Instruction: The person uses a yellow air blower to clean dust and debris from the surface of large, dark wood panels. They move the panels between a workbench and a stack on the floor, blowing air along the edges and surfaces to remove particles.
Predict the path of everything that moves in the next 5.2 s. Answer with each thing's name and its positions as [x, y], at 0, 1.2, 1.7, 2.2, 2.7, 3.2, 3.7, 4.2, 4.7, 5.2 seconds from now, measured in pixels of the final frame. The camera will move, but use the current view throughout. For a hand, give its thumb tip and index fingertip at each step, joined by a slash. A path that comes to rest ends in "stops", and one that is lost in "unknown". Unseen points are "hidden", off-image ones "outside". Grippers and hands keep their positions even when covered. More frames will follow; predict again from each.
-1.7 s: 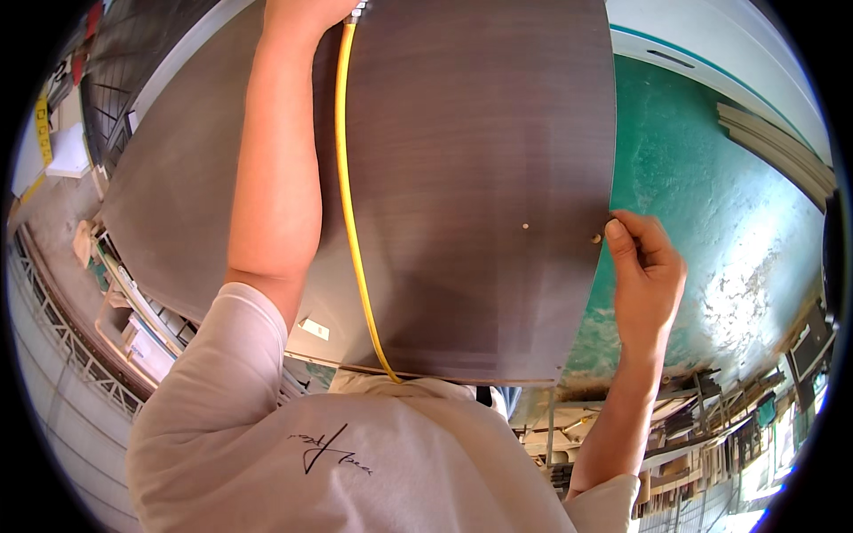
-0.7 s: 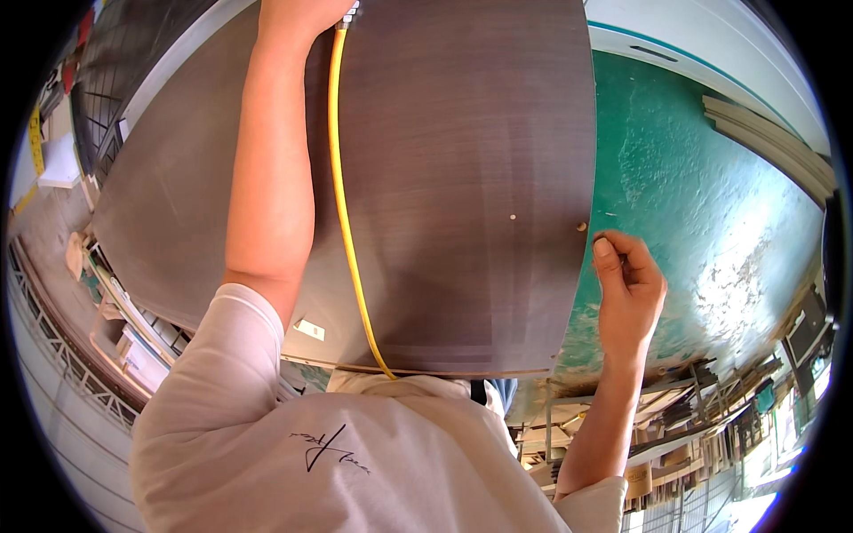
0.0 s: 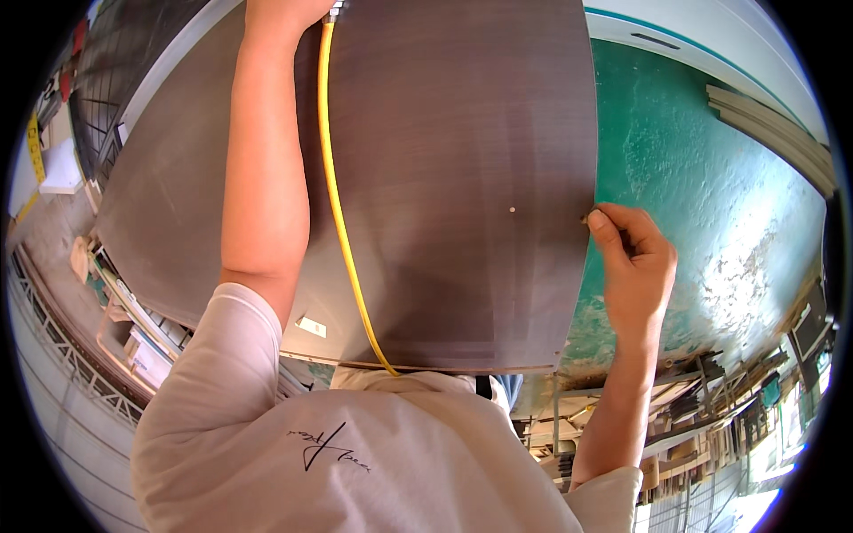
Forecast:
yellow air blower gun with hose: [333, 11] [321, 15] [320, 9] [321, 7] [317, 9] [319, 4] outside stops
small metal scraper blade: [588, 217] [585, 256] [581, 300] [582, 283] [578, 297] [574, 323] [572, 316] [570, 329] [570, 323] [581, 327]
right hand: [599, 218]/[600, 211] [588, 264]/[591, 259] [590, 300]/[591, 294] [586, 286]/[588, 282] [587, 300]/[589, 295] [574, 328]/[578, 320] [578, 322]/[580, 316] [577, 333]/[578, 327] stops

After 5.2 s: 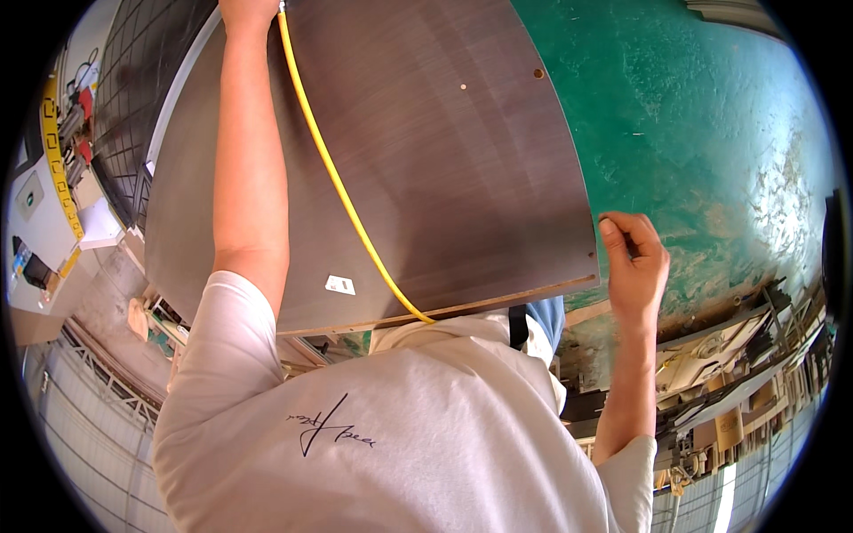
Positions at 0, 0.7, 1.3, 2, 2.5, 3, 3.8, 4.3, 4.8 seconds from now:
yellow air blower gun with hose: [281, 5] [281, 13] [284, 12] outside [176, 167] [180, 237] [178, 232] [199, 282] [213, 330]
small metal scraper blade: [601, 217] [590, 210] [592, 211] [618, 259] outside outside outside [161, 189] [174, 124]
left hand: outside outside outside outside [205, 176]/[189, 172] [197, 236]/[185, 235] [200, 241]/[188, 237] [215, 300]/[204, 287] [216, 328]/[219, 327]
right hand: [601, 221]/[601, 217] [596, 214]/[598, 210] [595, 212]/[596, 209] [628, 211]/[622, 212] outside outside outside [158, 191]/[160, 184] [179, 130]/[183, 115]

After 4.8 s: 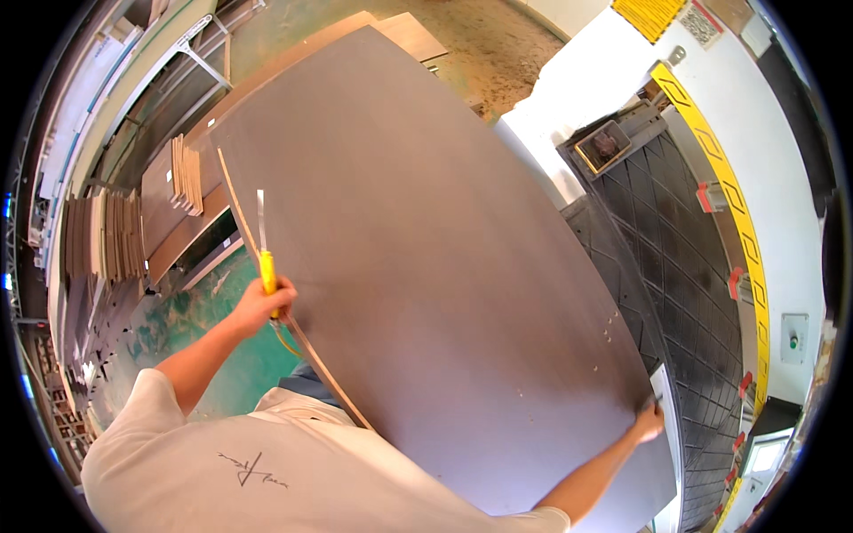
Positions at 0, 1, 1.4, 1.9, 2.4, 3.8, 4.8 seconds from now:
yellow air blower gun with hose: [268, 270] [204, 173] [208, 172] [213, 171] [211, 170] [239, 352] [273, 423]
small metal scraper blade: [657, 402] [377, 42] [351, 48] [355, 41] [219, 147] [231, 139] [287, 252]
left hand: [284, 295]/[284, 297] [217, 172]/[215, 183] [217, 173]/[217, 180] [220, 173]/[224, 177] [220, 168]/[221, 175] [239, 357]/[227, 345] [274, 432]/[270, 420]
right hand: [647, 386]/[650, 388] [380, 35]/[388, 37] [349, 47]/[354, 47] [347, 45]/[357, 43] [225, 139]/[228, 138] [237, 137]/[238, 134] [286, 253]/[292, 250]

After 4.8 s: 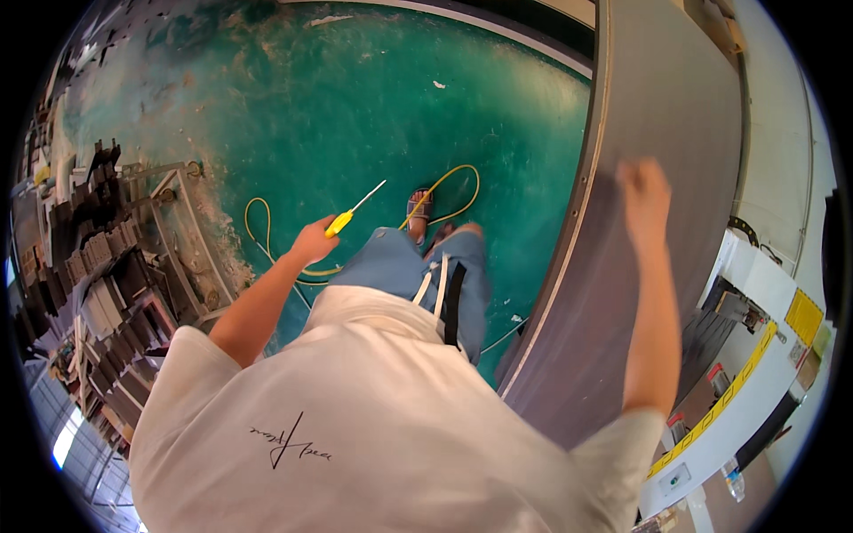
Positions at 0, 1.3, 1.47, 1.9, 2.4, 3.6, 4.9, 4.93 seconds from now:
yellow air blower gun with hose: [340, 223] [340, 324] [337, 323] [372, 346] [355, 379] [373, 452] [440, 506] [444, 501]
small metal scraper blade: [622, 168] [632, 208] [611, 230] [479, 446] [486, 446] [441, 489] stops
left hand: [337, 235]/[335, 214] [345, 340]/[340, 330] [344, 339]/[341, 332] [371, 361]/[366, 349] [354, 390]/[350, 380] [377, 460]/[374, 446] [433, 505]/[432, 500] [434, 501]/[431, 497]
right hand: [627, 173]/[627, 173] [641, 217]/[644, 212] [616, 243]/[620, 234] [484, 451]/[481, 449] [487, 450]/[487, 449] [442, 491]/[442, 490] stops

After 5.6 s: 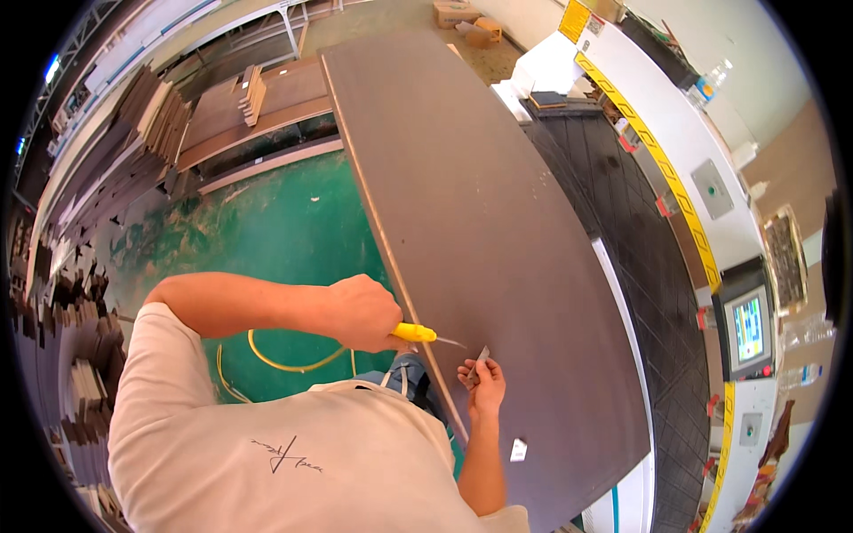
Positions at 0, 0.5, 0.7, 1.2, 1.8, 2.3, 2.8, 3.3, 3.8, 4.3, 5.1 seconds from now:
yellow air blower gun with hose: [416, 333] [487, 144] [416, 147] [320, 25] [410, 199] [475, 131] [452, 116] [368, 73] [383, 50] [552, 190] outside
small metal scraper blade: [478, 364] [491, 260] [483, 264] [471, 229] [750, 196] hidden hidden hidden hidden hidden hidden
left hand: [402, 349]/[373, 332] [476, 153]/[450, 152] [406, 144]/[385, 141] [325, 34]/[312, 38] [405, 195]/[390, 194] [460, 132]/[455, 135] [419, 117]/[426, 120] [332, 64]/[327, 56] [325, 66]/[326, 60] [377, 121]/[390, 109] [385, 256]/[416, 242]
right hand: [483, 358]/[483, 356] [488, 258]/[490, 260] [494, 253]/[495, 258] [479, 221]/[478, 225] [748, 193]/[752, 199] [684, 159]/[697, 155] [456, 124]/[447, 120] [373, 71]/[368, 82] [387, 50]/[387, 62] [550, 187]/[536, 208] outside

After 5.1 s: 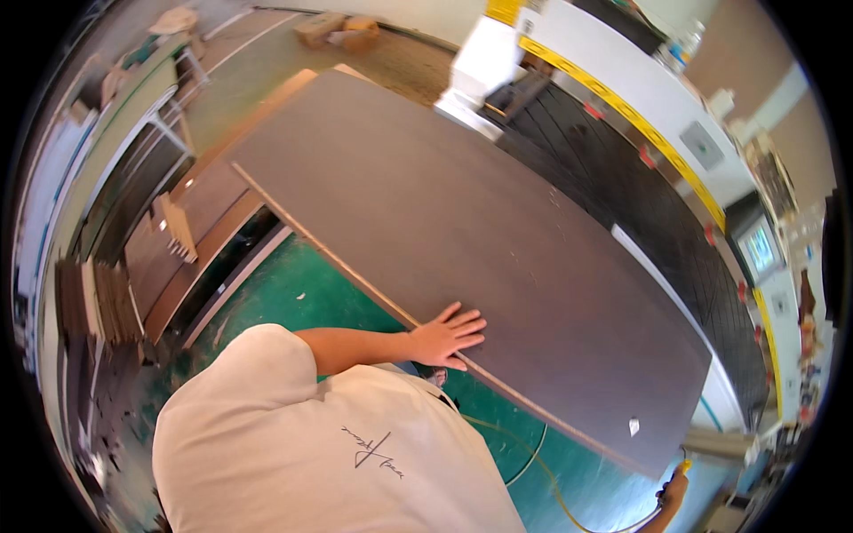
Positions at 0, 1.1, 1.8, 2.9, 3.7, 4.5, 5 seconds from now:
yellow air blower gun with hose: [682, 468] [522, 422] [583, 457] [798, 348] [635, 274] [606, 267] [457, 291]
large dark wood panel: [486, 253] [482, 258] [462, 246] [534, 164] [429, 264] [442, 247] [436, 241]
left hand: [462, 364]/[479, 334] [435, 328]/[459, 316] [428, 332]/[455, 315] [376, 181]/[399, 175] [282, 300]/[304, 298] [306, 272]/[318, 279] [319, 260]/[292, 253]
right hand: [685, 456]/[671, 469] [535, 420]/[544, 394] [591, 434]/[601, 417] [783, 318]/[787, 311] [618, 267]/[622, 286] [604, 274]/[593, 266] [475, 298]/[454, 309]

